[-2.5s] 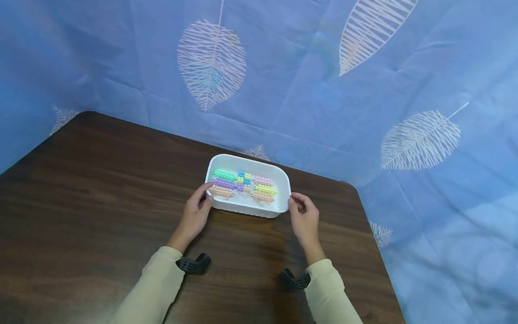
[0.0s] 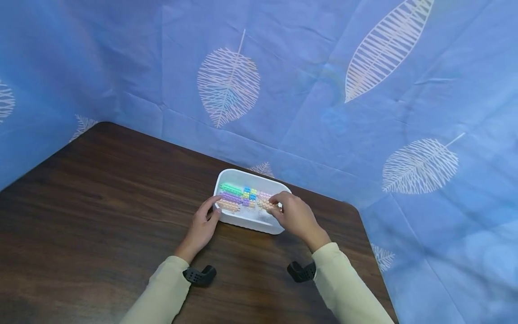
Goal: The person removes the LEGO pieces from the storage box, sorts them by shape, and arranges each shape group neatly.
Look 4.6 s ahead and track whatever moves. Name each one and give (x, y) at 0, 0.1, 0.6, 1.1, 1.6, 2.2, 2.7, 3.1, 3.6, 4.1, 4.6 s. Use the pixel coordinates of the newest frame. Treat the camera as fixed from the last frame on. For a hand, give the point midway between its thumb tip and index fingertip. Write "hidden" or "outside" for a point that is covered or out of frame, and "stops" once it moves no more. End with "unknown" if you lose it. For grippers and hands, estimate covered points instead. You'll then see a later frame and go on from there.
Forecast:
long peach building block: (269, 206) (266, 213) (243, 263) stops
right hand: (273, 209) (271, 216) (250, 263) (249, 262) (249, 260) (260, 243) (272, 223) (275, 212) (275, 207) (273, 206) (271, 204)

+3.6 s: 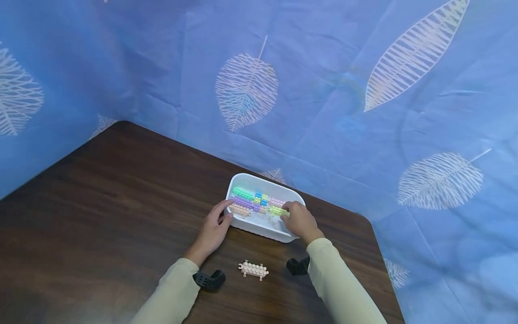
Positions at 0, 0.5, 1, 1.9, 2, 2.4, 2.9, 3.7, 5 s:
long yellow-green building block: (278, 212) (277, 211) (275, 210) (275, 212) (276, 212) (281, 209) (286, 217) (292, 269) (285, 278)
right hand: (287, 214) (285, 212) (283, 210) (282, 213) (284, 213) (287, 210) (290, 219) (296, 272) (289, 281)

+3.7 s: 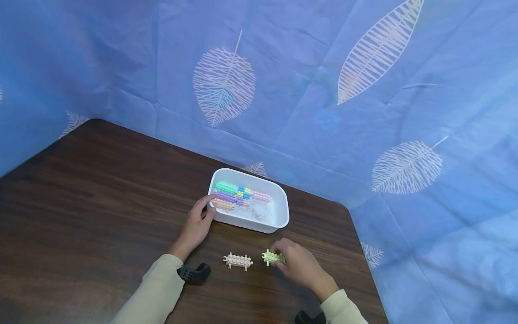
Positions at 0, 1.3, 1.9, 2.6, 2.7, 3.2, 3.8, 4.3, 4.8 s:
long yellow-green building block: (274, 257) (268, 266) stops
right hand: (278, 260) (272, 269) (273, 252) (282, 225) (282, 223) (281, 214) (277, 204) (271, 201) (268, 199)

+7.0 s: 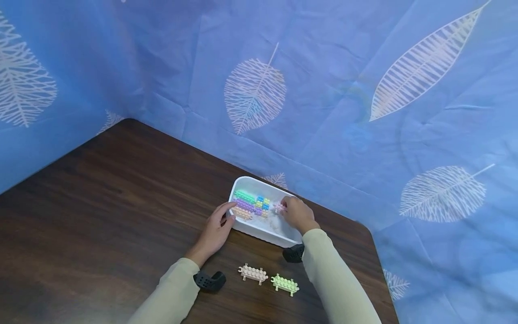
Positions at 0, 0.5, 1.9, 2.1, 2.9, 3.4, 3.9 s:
long pink building block: (281, 208) (294, 210) (323, 288) (322, 293) (318, 296) (320, 296) (317, 300)
right hand: (287, 209) (299, 211) (325, 290) (325, 295) (320, 298) (321, 295) (319, 282)

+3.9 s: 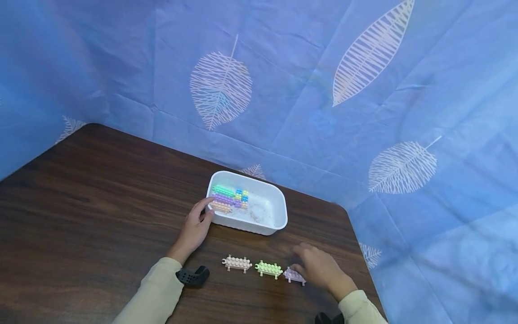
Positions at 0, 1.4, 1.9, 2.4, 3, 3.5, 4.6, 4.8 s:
long peach building block: (222, 207) (222, 207) (222, 207) (222, 207) (218, 206) (219, 206) (234, 205) (235, 208)
right hand: (297, 262) (261, 214) (242, 206) (226, 203) (226, 205) (227, 206) (242, 206) (244, 210)

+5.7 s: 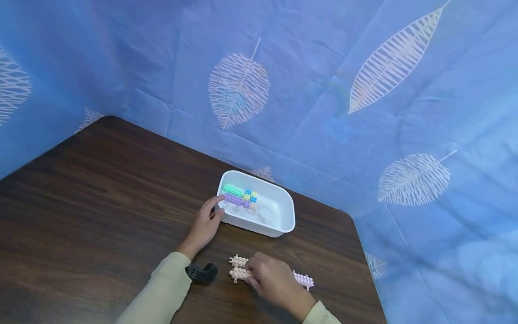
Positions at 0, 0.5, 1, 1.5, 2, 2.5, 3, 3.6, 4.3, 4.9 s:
right hand: (252, 275) (249, 282) (250, 283) (249, 280) (251, 263) (249, 240) (250, 215) (249, 204) (243, 198) (241, 197)

